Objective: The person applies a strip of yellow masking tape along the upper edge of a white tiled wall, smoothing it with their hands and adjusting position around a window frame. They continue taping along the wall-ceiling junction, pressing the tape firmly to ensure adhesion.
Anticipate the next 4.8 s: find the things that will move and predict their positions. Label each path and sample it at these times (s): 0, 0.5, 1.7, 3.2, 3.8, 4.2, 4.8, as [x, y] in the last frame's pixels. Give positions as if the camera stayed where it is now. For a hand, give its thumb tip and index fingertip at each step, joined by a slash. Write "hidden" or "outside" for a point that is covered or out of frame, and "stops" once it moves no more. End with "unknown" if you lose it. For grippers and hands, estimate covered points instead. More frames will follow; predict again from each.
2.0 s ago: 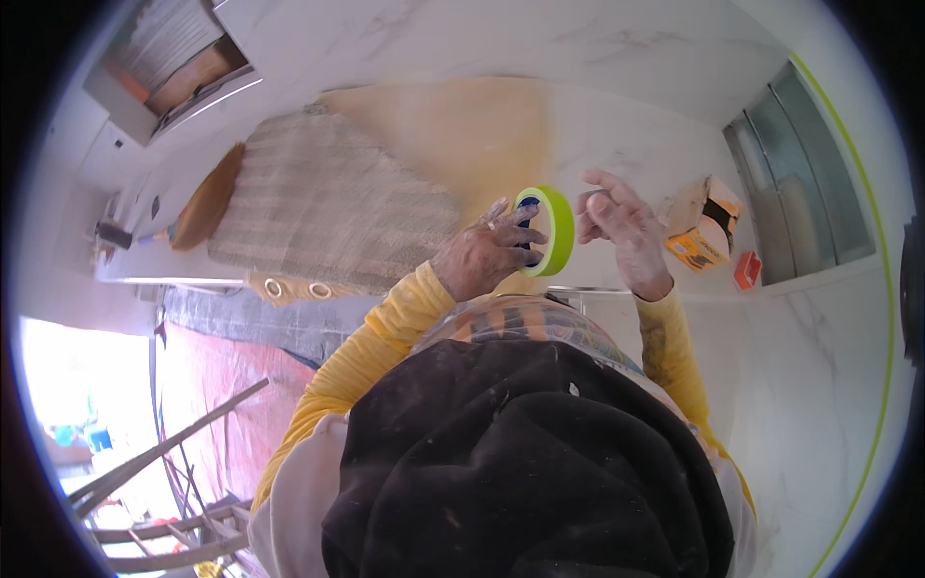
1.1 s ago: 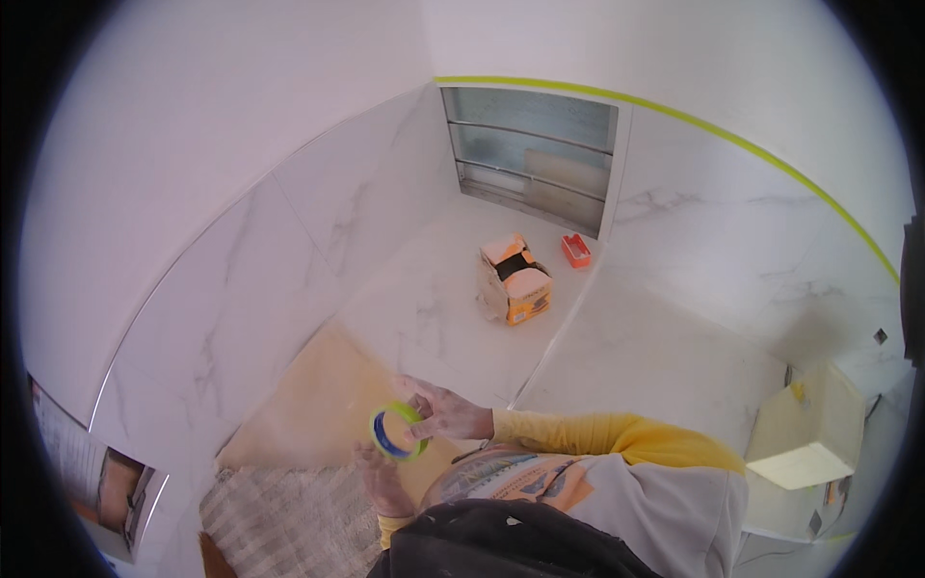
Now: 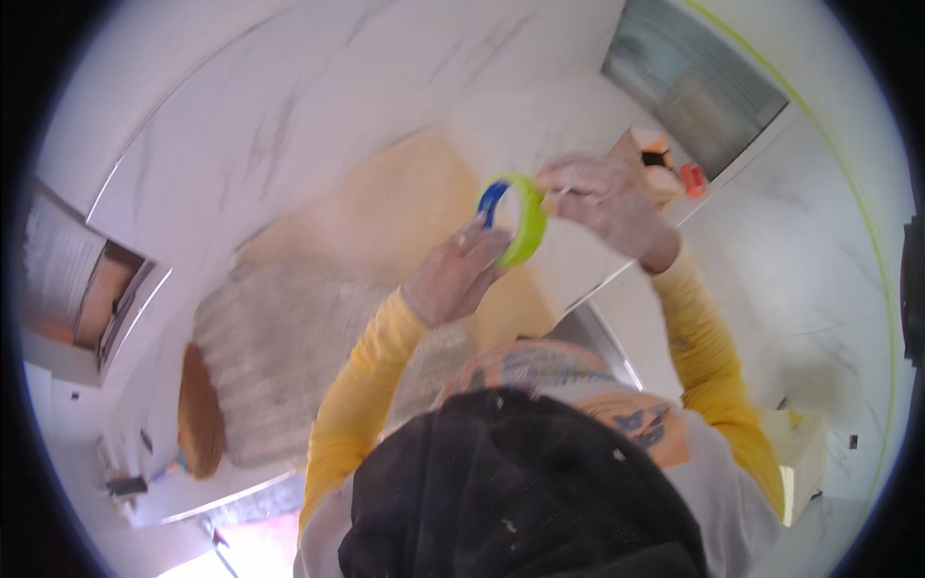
roll of yellow-green masking tape: [510, 220] [495, 153] [279, 73] [251, 138] [252, 140] [251, 138] [237, 215]
left hand: [494, 274]/[503, 240] [491, 211]/[486, 177] [280, 56]/[232, 56] [248, 118]/[190, 124] [245, 116]/[182, 124] [246, 114]/[182, 121] [217, 191]/[153, 206]
right hand: [544, 210]/[535, 190] [527, 118]/[532, 121] outside outside outside outside outside

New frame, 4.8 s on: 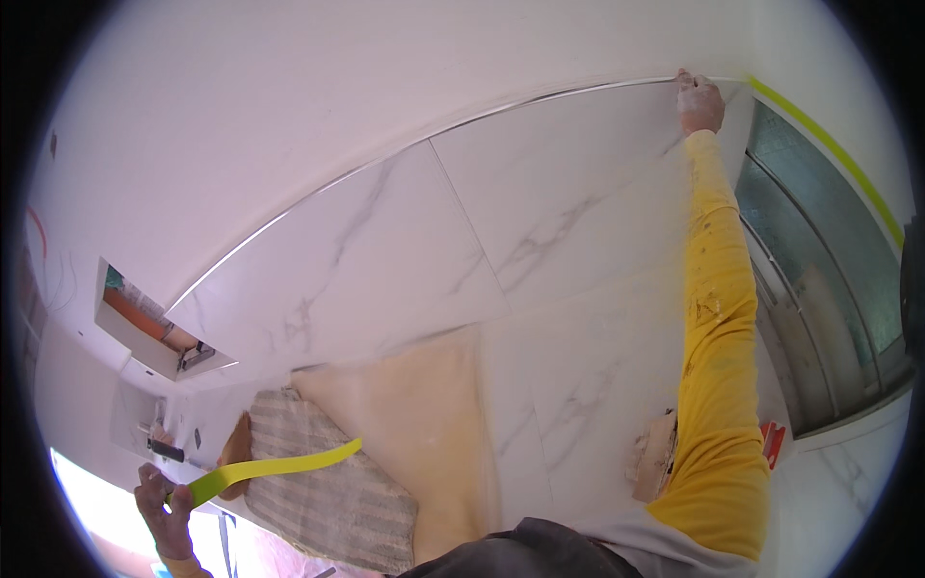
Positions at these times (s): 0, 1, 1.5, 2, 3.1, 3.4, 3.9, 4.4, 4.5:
roll of yellow-green masking tape: [199, 488] [207, 495] [254, 483] [175, 467] [189, 403] [231, 364] [282, 265] [329, 290] [347, 295]
left hand: [181, 489]/[159, 469] [193, 500]/[175, 483] [260, 492]/[237, 481] [158, 447]/[150, 464] [183, 391]/[179, 393] [214, 330]/[201, 341] [268, 242]/[261, 232] [322, 324]/[314, 285] [337, 331]/[324, 294]
right hand: [658, 75]/[664, 72] [608, 83]/[614, 82] [391, 261]/[385, 238] [344, 508]/[329, 475] [491, 354]/[477, 331] [445, 410]/[427, 359] [492, 347]/[471, 331] [577, 240]/[570, 233] [609, 215]/[604, 206]

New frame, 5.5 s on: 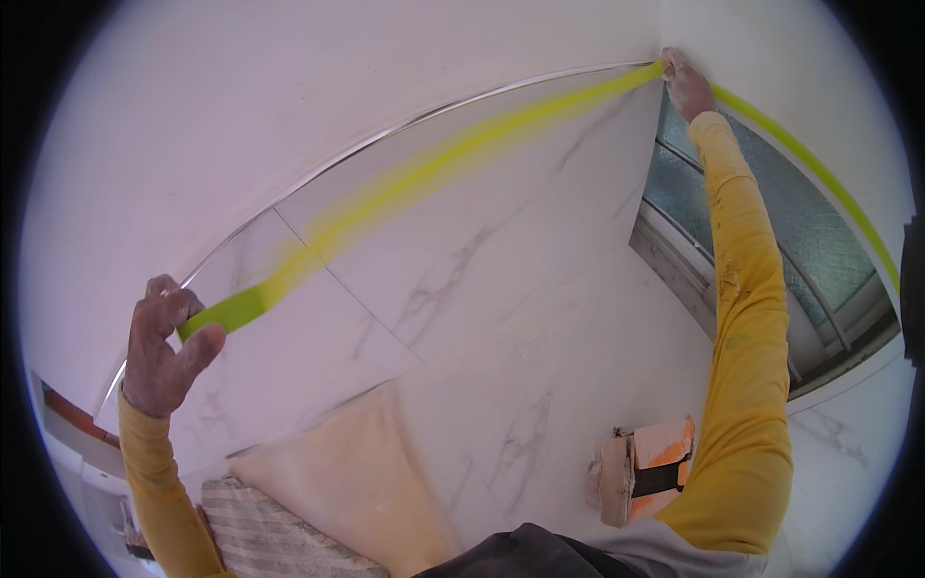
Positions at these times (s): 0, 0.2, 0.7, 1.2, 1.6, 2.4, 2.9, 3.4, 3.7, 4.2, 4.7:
roll of yellow-green masking tape: [223, 314] [221, 326] [236, 332] [192, 268] [196, 261] [182, 227] [196, 238] [215, 267] [204, 255] [218, 270] [224, 273]
left hand: [220, 329]/[193, 334] [219, 348]/[193, 351] [229, 361]/[203, 349] [184, 300]/[166, 288] [179, 288]/[157, 291] [170, 223]/[185, 181] [226, 206]/[230, 199] [221, 228]/[243, 207] [219, 213]/[236, 192] [212, 238]/[248, 211] [232, 226]/[246, 204]

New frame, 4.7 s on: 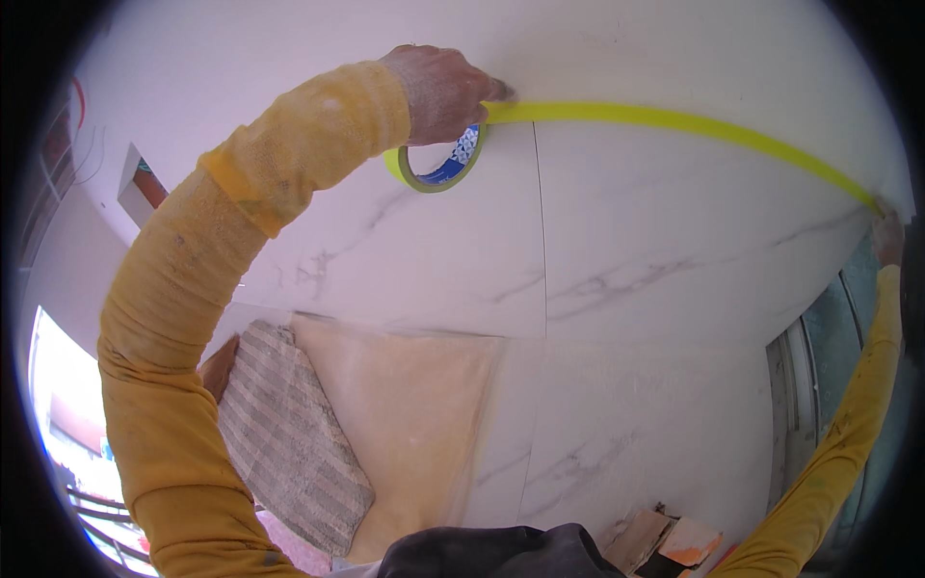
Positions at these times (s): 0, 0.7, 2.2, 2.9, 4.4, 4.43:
roll of yellow-green masking tape: [435, 150] [431, 152] [440, 141] [423, 145] [311, 46] [308, 43]
left hand: [473, 111]/[494, 100] [461, 118]/[481, 115] [475, 112]/[487, 110] [459, 116]/[478, 114] unknown
right hand: [876, 218]/[874, 199] [874, 217]/[873, 196] [875, 219]/[880, 198] [852, 202]/[851, 177] [863, 228]/[860, 186] [864, 229]/[860, 188]

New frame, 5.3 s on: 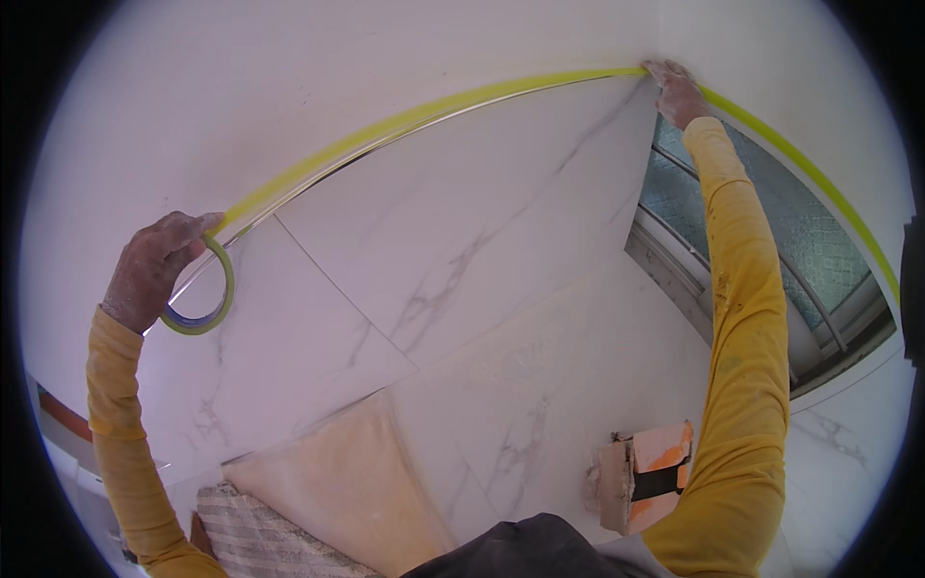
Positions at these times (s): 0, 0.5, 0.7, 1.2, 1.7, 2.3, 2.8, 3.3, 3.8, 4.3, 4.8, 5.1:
roll of yellow-green masking tape: [197, 283] [209, 295] [218, 306] [191, 281] [210, 291] [207, 285] [217, 286] [216, 290] [219, 277] [228, 277] stops
left hand: [204, 246]/[220, 219] [215, 258]/[228, 233] [220, 271]/[234, 245] [197, 236]/[213, 213] [214, 254]/[228, 230] [213, 248]/[227, 226] [221, 247]/[236, 226] [222, 251]/[238, 227] [225, 238]/[241, 222] [223, 239]/[248, 224] stops
right hand: [670, 95]/[645, 62] [625, 89]/[612, 63] [611, 89]/[601, 68] [612, 86]/[600, 66] [608, 87]/[600, 70] [610, 89]/[601, 71] [563, 100]/[552, 78] [532, 106]/[515, 85] [536, 103]/[519, 84] [535, 102]/[520, 83] [532, 106]/[518, 86] [400, 182]/[373, 149]

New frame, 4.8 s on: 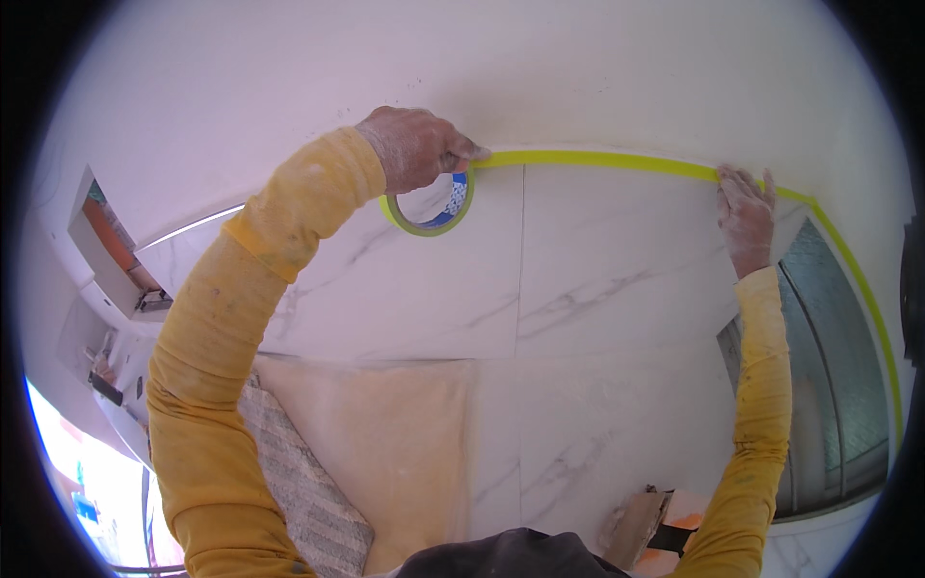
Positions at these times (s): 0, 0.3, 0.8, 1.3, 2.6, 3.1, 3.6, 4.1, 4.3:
roll of yellow-green masking tape: [426, 192] [429, 192] [411, 170] [254, 180] [190, 210] [193, 202] [190, 199] [190, 214] [186, 200]
left hand: [456, 161]/[469, 159] [450, 156]/[474, 157] [402, 184]/[403, 111] [239, 179]/[238, 136] [173, 202]/[192, 179] [174, 207]/[176, 174] [214, 199]/[215, 181] [217, 226]/[222, 206] [212, 218]/[219, 196]
right hand: [723, 189]/[720, 169] [615, 197]/[611, 159] [542, 195]/[546, 130] [580, 191]/[568, 129] [258, 262]/[267, 242] [211, 216]/[218, 226] [224, 245]/[231, 237] [519, 178]/[517, 144] [525, 177]/[517, 148]

